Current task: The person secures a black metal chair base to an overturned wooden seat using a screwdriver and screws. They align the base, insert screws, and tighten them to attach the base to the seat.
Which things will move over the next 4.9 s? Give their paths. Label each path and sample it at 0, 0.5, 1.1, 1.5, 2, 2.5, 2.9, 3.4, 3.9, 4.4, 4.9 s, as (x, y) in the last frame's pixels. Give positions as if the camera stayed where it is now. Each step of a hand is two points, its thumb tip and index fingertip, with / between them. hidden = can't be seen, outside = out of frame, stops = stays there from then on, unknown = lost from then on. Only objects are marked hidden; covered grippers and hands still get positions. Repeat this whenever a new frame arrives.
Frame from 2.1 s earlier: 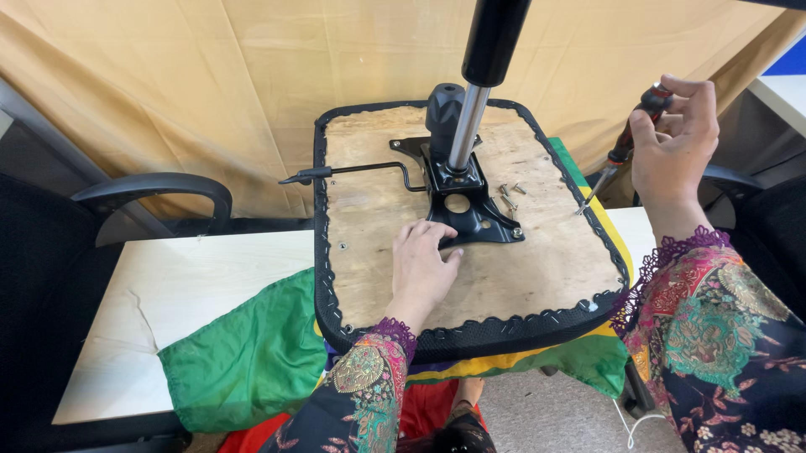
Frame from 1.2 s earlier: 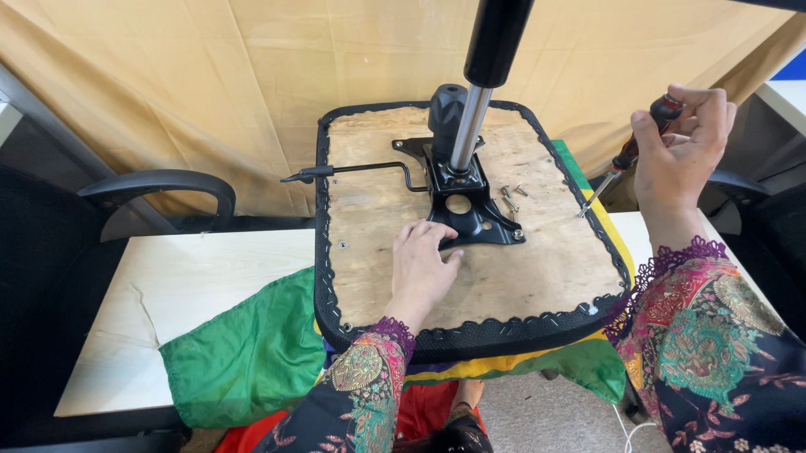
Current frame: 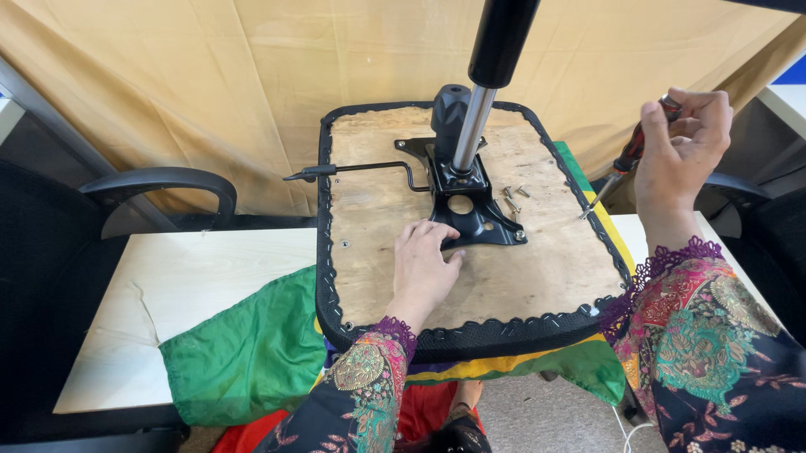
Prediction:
right hand: (653, 110)/(673, 106) (634, 116)/(668, 113) (650, 113)/(676, 114) (666, 106)/(678, 105) (670, 115)/(673, 106) (662, 112)/(678, 107) (646, 113)/(683, 110) (651, 107)/(675, 109) (659, 101)/(671, 105) (671, 116)/(679, 116) (666, 104)/(676, 108)

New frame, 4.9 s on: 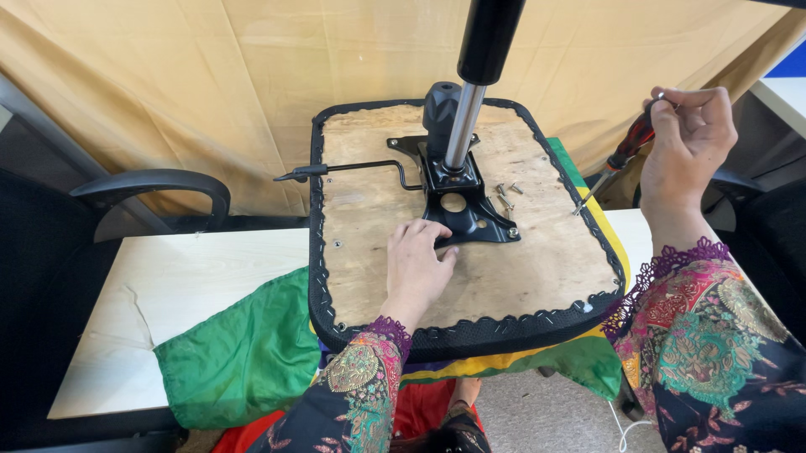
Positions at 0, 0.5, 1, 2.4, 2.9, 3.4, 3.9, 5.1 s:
right hand: (658, 100)/(669, 104) (676, 103)/(684, 103) (664, 99)/(664, 97) (654, 103)/(663, 102) (662, 114)/(670, 114) (659, 104)/(670, 108) (646, 110)/(663, 103) (668, 112)/(671, 109)

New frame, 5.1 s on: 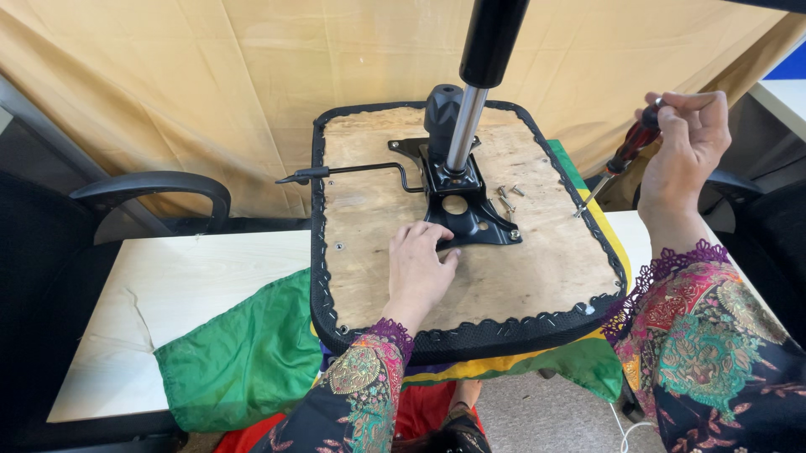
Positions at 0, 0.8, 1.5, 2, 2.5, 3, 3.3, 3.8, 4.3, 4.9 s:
right hand: (668, 114)/(671, 112) (640, 100)/(658, 103) (649, 117)/(668, 113) (653, 114)/(658, 110) (663, 109)/(657, 108) (640, 110)/(662, 113) (659, 106)/(663, 106) (661, 110)/(666, 112) (650, 107)/(667, 111) (653, 109)/(657, 107)

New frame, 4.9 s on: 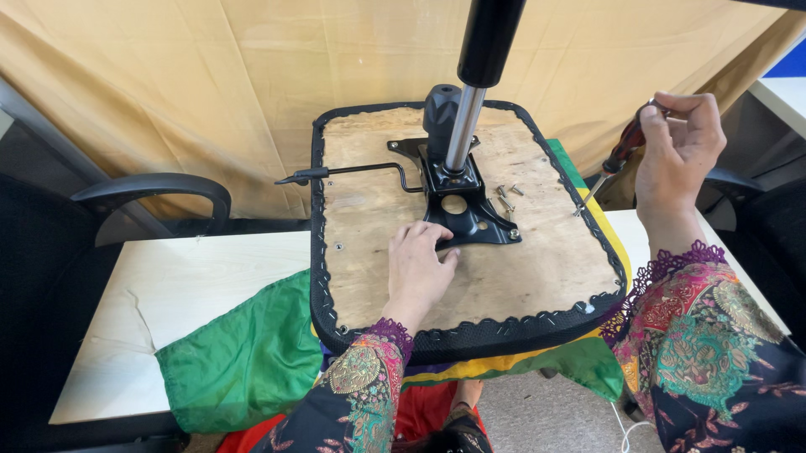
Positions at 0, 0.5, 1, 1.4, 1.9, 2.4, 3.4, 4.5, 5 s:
right hand: (652, 108)/(655, 106) (636, 115)/(665, 108) (634, 108)/(656, 103) (657, 103)/(659, 98) (639, 116)/(660, 118) (637, 113)/(664, 112) (633, 111)/(657, 106) (636, 105)/(653, 108) (650, 115)/(656, 114)

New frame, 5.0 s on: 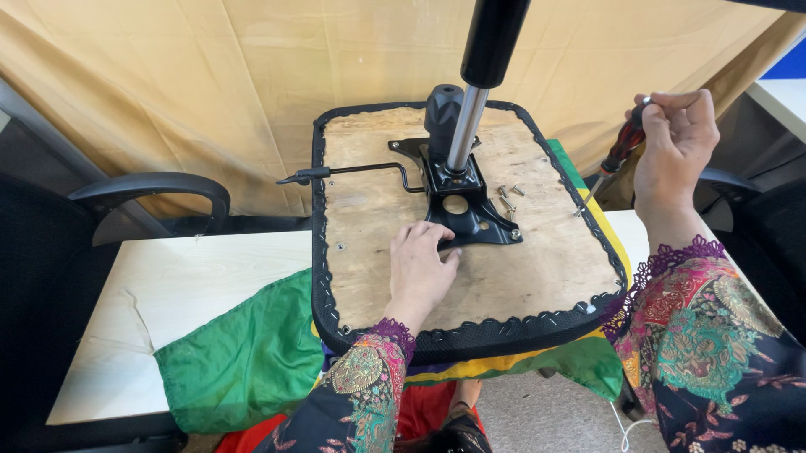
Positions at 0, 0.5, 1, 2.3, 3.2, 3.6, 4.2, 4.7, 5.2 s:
right hand: (651, 115)/(657, 114) (665, 100)/(674, 103) (652, 108)/(655, 119) (647, 108)/(661, 110) (653, 108)/(664, 105) (642, 112)/(658, 116) (636, 112)/(655, 117) (637, 111)/(658, 115) (643, 105)/(649, 109)

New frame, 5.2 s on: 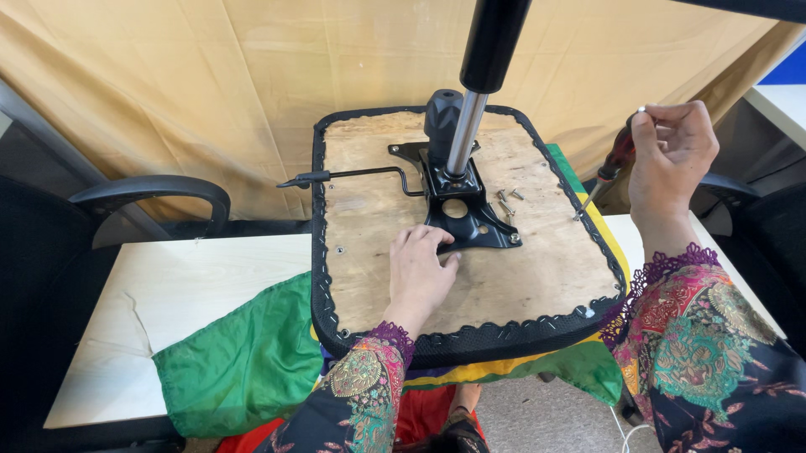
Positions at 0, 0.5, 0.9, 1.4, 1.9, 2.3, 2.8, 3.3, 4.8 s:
right hand: (641, 109)/(647, 114) (659, 120)/(663, 120) (640, 121)/(654, 129) (626, 127)/(649, 123) (640, 116)/(647, 114) (643, 115)/(644, 114) (618, 126)/(639, 124) (629, 127)/(657, 124) (661, 112)/(670, 120)

